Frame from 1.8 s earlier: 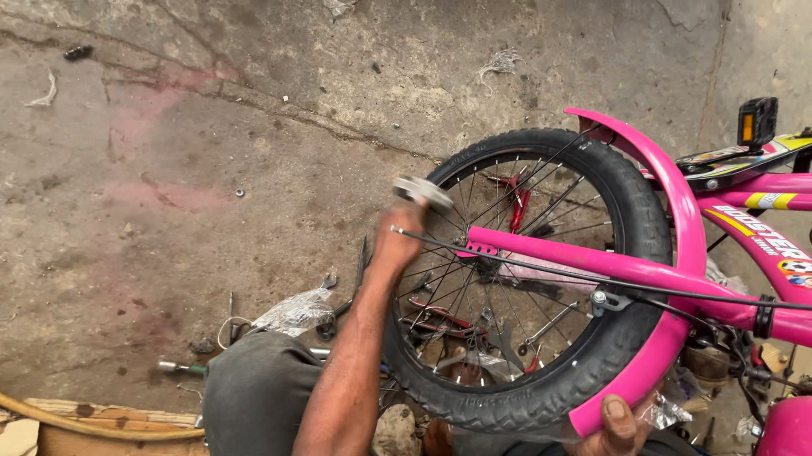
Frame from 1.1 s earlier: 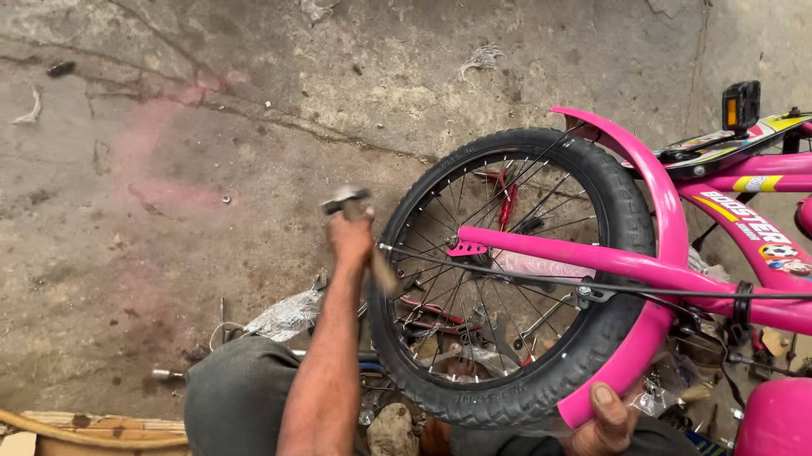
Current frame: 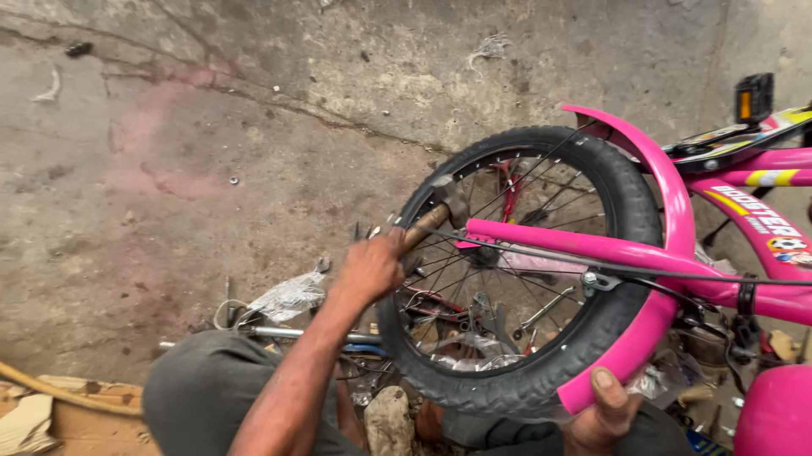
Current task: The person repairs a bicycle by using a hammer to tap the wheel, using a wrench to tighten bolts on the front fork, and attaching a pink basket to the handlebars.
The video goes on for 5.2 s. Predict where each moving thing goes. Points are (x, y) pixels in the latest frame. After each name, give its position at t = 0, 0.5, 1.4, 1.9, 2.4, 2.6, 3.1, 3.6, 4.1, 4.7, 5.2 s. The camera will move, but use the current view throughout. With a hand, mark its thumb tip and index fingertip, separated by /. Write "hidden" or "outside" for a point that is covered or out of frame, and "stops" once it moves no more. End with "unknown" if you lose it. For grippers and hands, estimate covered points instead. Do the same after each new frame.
pink child's bicycle with basket: (676, 270) (674, 270) (686, 250) (808, 288) (741, 290) (739, 292) (745, 263) (732, 239) (739, 246) (726, 233) (714, 244)
wooden-handled hammer: (429, 222) (432, 227) (366, 209) (391, 255) stops
clear plastic wrap: (647, 381) (652, 383) (641, 352) (696, 373) (537, 408) (492, 363) (498, 339) (512, 291) (536, 316) (522, 301) (514, 299)
left hand: (389, 263)/(388, 247) (401, 261)/(403, 248) (376, 241)/(363, 231) (570, 452)/(584, 409) (502, 333)/(493, 309) (506, 331)/(501, 312) (545, 262)/(529, 252) (568, 247)/(538, 234) (580, 244)/(541, 239) (553, 234)/(527, 218) (550, 238)/(519, 234)
right hand: (602, 375)/(610, 329) (606, 378)/(609, 340) (597, 345)/(606, 317) (644, 329)/(625, 305) (523, 364)/(506, 341) (457, 341)/(462, 316) (512, 269)/(498, 271) (579, 219)/(551, 196) (586, 230)/(568, 218) (572, 230)/(558, 213) (594, 216)/(579, 199)

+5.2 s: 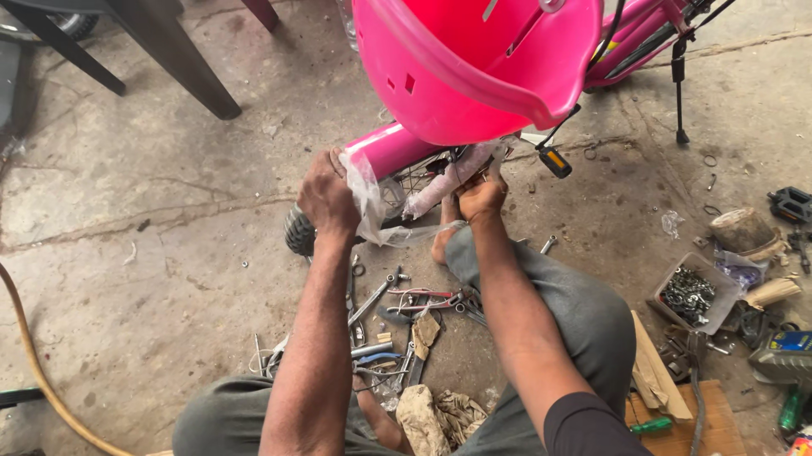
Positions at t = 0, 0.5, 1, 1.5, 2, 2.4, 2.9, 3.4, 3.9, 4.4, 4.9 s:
pink child's bicycle with basket: (463, 108) (465, 112) (473, 102) (465, 96) (469, 106) (493, 98) (500, 103) (467, 131) (468, 149) (503, 113) (513, 119)
clear plastic wrap: (370, 209) (376, 212) (371, 207) (375, 278) (375, 278) (354, 337) (357, 352) (356, 366) (333, 325) stops
left hand: (334, 148)/(340, 163) (348, 147)/(347, 149) (333, 163)/(336, 171) (346, 222)/(337, 197) (415, 219)/(376, 185) (314, 340)/(298, 334) (308, 343)/(300, 344) (310, 340)/(304, 339) (368, 260)/(368, 248) (452, 223)/(456, 218) (473, 226)/(484, 220)
right hand: (493, 163)/(476, 157) (488, 171)/(478, 167) (455, 189)/(459, 185) (449, 160)/(454, 157) (468, 152)/(457, 162) (474, 163)/(476, 163) (464, 184)/(471, 163) (456, 181)/(458, 183) (455, 186)/(451, 193) (463, 168)/(463, 173) (466, 177)/(465, 182)

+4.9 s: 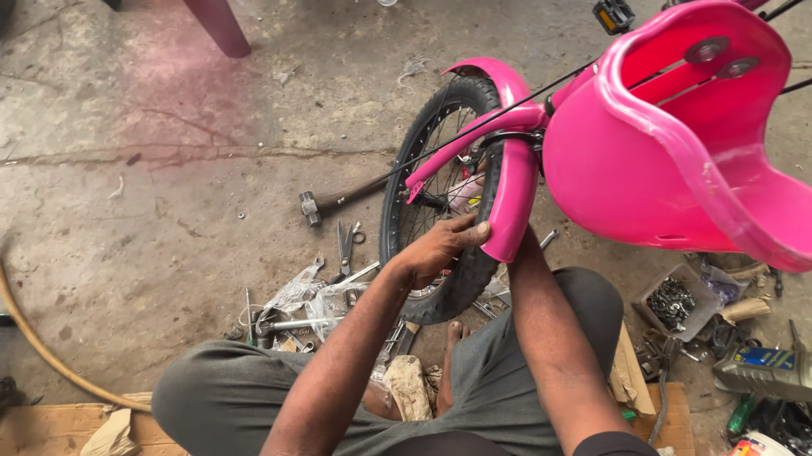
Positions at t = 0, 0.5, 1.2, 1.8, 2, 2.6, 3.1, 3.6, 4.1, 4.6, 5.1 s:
pink child's bicycle with basket: (539, 120) (532, 129) (531, 120) (535, 122) (536, 124) (542, 113) (561, 125) (562, 147) (586, 151) (529, 160) (527, 157)
left hand: (488, 227)/(494, 220) (506, 243)/(493, 236) (522, 236)/(477, 191) (441, 185)/(428, 176) (444, 188)/(442, 187) (430, 170)/(439, 183) (442, 161)/(450, 144) (449, 177)/(449, 161) (433, 194)/(418, 161) (388, 244)/(372, 225) (389, 246)/(377, 222)
right hand: (478, 172)/(477, 176) (480, 178)/(477, 181) (479, 178)/(476, 179) (479, 176)/(475, 177) (477, 175)/(473, 175) (473, 171)/(470, 172) (479, 176)/(476, 177) (481, 183)/(478, 183) (475, 227)/(475, 227) (472, 286)/(474, 286) (470, 316)/(470, 316)

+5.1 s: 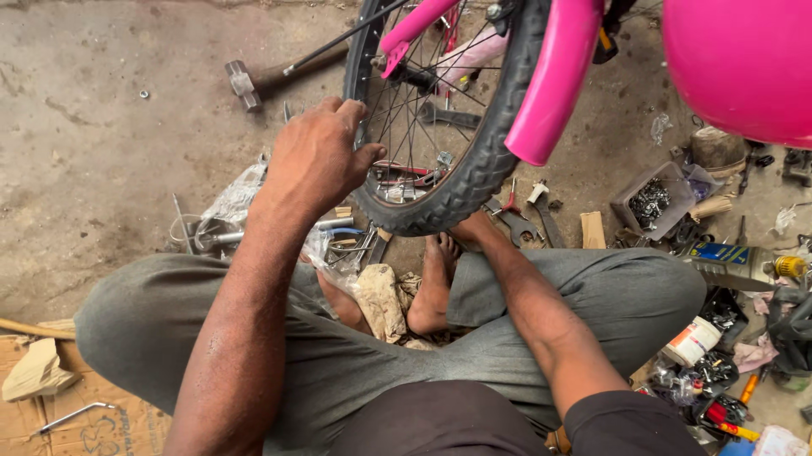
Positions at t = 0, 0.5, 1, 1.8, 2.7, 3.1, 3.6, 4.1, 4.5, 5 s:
pink child's bicycle with basket: (571, 25) (551, 29) outside outside outside outside outside outside outside outside
small silver open-end wrench: hidden hidden hidden hidden hidden hidden hidden (489, 277) (542, 68) (531, 52)
left hand: (378, 151)/(359, 116) (362, 141)/(340, 103) (236, 69)/(200, 46) (279, 119)/(256, 98) (362, 82)/(349, 73) (453, 21)/(454, 10) (511, 54)/(515, 35) (533, 68)/(528, 14) (548, 63)/(541, 25) (547, 71)/(543, 22)
right hand: (444, 215)/(443, 215) (382, 236)/(379, 233) (368, 251)/(370, 236) (299, 293)/(293, 288) (445, 226)/(454, 229) (450, 219)/(453, 211) (457, 219)/(459, 217) (496, 280)/(498, 283) (551, 87)/(550, 53) (512, 84)/(543, 45)

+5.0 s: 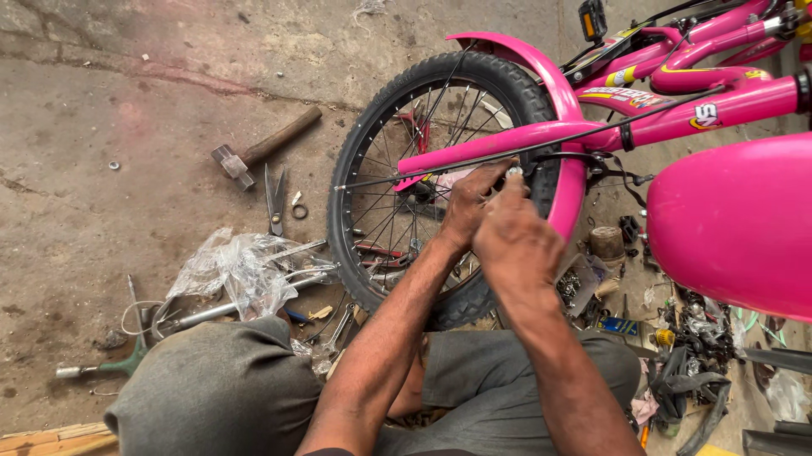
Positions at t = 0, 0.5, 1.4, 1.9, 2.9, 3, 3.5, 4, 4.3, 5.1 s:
pink child's bicycle with basket: (586, 137) (580, 134) (580, 139) (567, 136) (569, 133) (568, 132) (568, 135) (568, 137) (567, 137) (561, 123)
small silver open-end wrench: (514, 181) (519, 178) (503, 190) (453, 280) (536, 194) (529, 184) (518, 178) (518, 181) (514, 183) (541, 181)
left hand: (516, 192)/(513, 157) (514, 188)/(509, 155) (510, 194)/(510, 154) (488, 167)/(491, 161) (501, 180)/(502, 151) (506, 188)/(503, 151) (506, 192)/(506, 154) (506, 192)/(508, 155) (505, 194)/(507, 157) (499, 179)/(498, 148)
right hand: (501, 203)/(520, 177) (524, 189)/(526, 172) (486, 214)/(488, 199) (473, 302)/(464, 285) (556, 208)/(552, 192) (552, 192)/(548, 178) (542, 181)/(533, 170) (541, 188)/(533, 176) (536, 196)/(531, 187) (559, 211)/(558, 197)

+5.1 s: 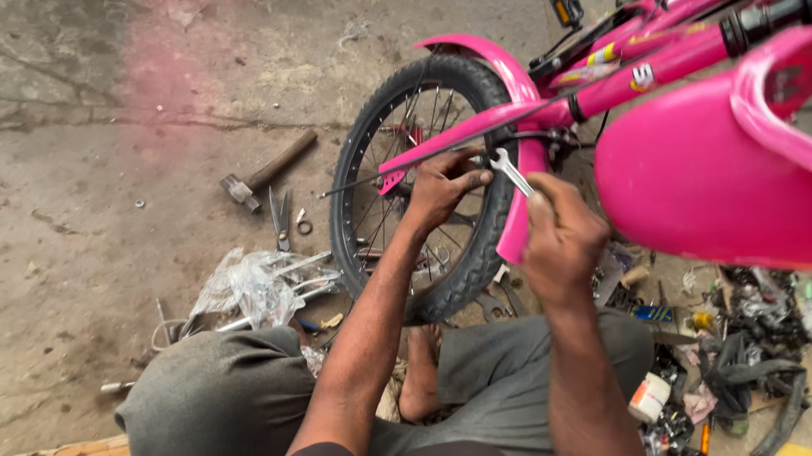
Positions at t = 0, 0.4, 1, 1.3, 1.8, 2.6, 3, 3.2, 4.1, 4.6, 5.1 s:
pink child's bicycle with basket: (543, 117) (542, 95) (543, 119) (478, 104) (569, 113) (544, 107) (542, 106) (533, 111) (531, 113) (514, 107) (519, 108)
small silver open-end wrench: (514, 175) (613, 232) (484, 186) (436, 170) (502, 190) (503, 146) (519, 152) (516, 153) (495, 156) (508, 166) (503, 158)
left hand: (488, 180)/(485, 151) (476, 188)/(459, 168) (482, 284)/(464, 243) (386, 259)/(363, 212) (382, 189)/(357, 126) (476, 198)/(497, 138) (478, 197)/(505, 133) (476, 197)/(499, 140) (481, 197)/(505, 137) (461, 183)/(480, 137) (469, 194)/(491, 135)
right hand: (535, 201)/(534, 188) (613, 239)/(607, 223) (485, 149)/(476, 151) (442, 154)/(436, 150) (509, 191)/(488, 192) (501, 149)/(510, 127) (521, 150)/(513, 127) (525, 151)/(513, 128) (507, 151)/(493, 135) (515, 154)/(508, 147) (520, 144)/(507, 153)

